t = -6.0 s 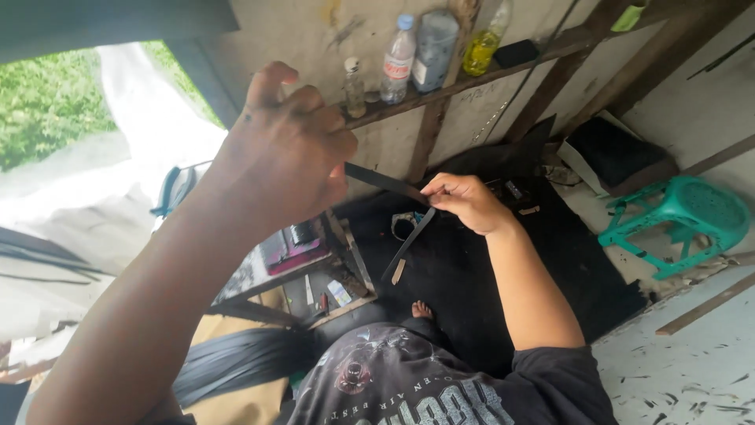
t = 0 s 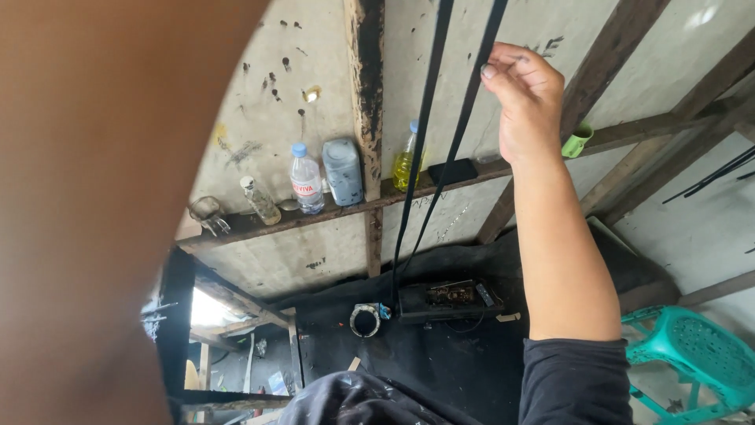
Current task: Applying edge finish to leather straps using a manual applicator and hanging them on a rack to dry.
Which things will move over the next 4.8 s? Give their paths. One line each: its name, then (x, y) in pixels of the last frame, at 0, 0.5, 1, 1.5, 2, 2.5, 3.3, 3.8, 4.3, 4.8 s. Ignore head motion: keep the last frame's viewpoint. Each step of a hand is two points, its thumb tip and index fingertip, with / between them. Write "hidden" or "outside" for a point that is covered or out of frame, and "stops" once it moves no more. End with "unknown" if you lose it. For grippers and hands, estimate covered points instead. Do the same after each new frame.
black leather strap: (467, 109) (472, 135) hidden hidden hidden hidden hidden hidden hidden hidden
right hand: (487, 70)/(490, 49) (522, 95)/(522, 80) (414, 285)/(406, 276) (315, 339)/(309, 333) (353, 411)/(349, 405) outside outside outside outside outside

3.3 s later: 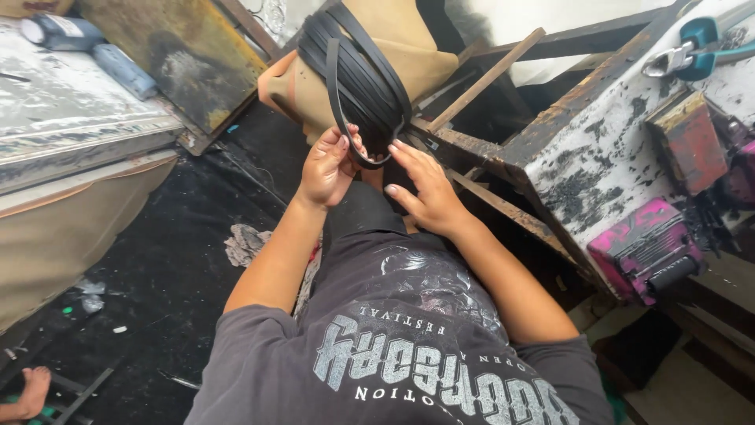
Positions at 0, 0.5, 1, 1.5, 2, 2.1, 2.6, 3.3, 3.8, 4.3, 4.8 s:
black leather strap: (340, 112) (380, 175) (457, 196) (492, 217) (528, 230) (534, 239) (541, 251) (508, 247) (507, 240) (509, 239) (515, 231)
left hand: (347, 137)/(356, 129) (366, 152)/(376, 138) (404, 125)/(408, 121) (433, 115)/(432, 111) (426, 81)/(438, 58) (429, 80)/(441, 58) (438, 76)/(449, 59) (430, 111)/(431, 103) (479, 261)/(460, 237) (508, 292)/(490, 277) (529, 309)/(519, 309)
right hand: (393, 188)/(392, 154) (412, 238)/(409, 218) (500, 276)/(508, 256) (538, 301)/(542, 281) (597, 367)/(618, 355) (605, 375)/(626, 369) (616, 397)/(630, 395) (589, 390)/(592, 380) (567, 371)/(570, 362) (565, 370)/(568, 360) (551, 349)/(549, 329)

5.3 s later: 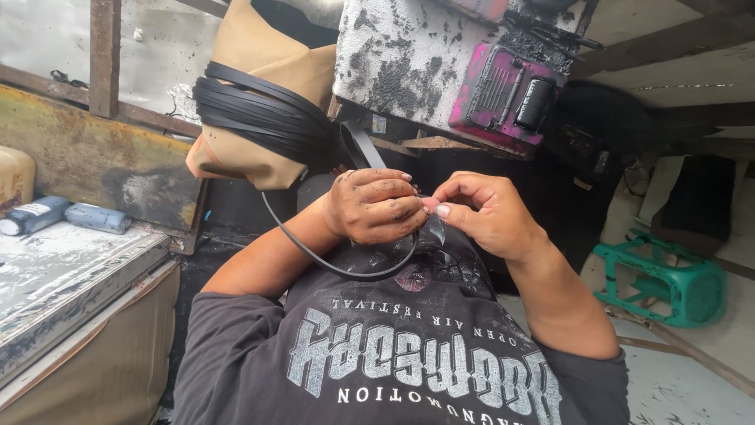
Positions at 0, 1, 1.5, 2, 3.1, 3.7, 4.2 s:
right hand: (436, 206)/(430, 205) (437, 206)/(435, 208) (437, 214)/(435, 216) (434, 218)/(432, 220) (433, 212)/(430, 216) (436, 210)/(434, 214) (440, 210)/(437, 218)

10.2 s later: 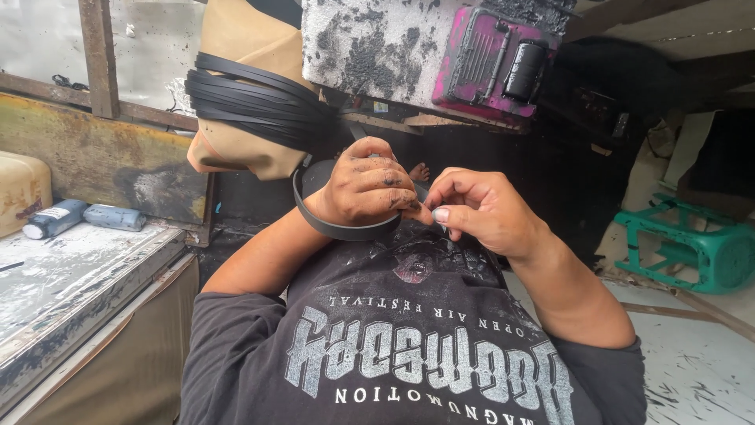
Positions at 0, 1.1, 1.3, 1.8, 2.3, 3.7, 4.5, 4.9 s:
black leather strap: (354, 132) (349, 138) (344, 137) (338, 137) (339, 136) (352, 136) (353, 143) (350, 142)
left hand: (427, 214)/(417, 206) (417, 223)/(417, 219) (415, 224)/(416, 222) (416, 214)/(417, 222) (422, 211)/(418, 216) (432, 202)/(433, 213) (429, 211)/(433, 222) (430, 216)/(429, 224)
right hand: (434, 213)/(430, 209) (424, 222)/(424, 216) (424, 220)/(422, 216) (428, 218)/(423, 209) (431, 208)/(425, 202) (446, 201)/(438, 196) (444, 211)/(438, 203) (441, 212)/(437, 204)

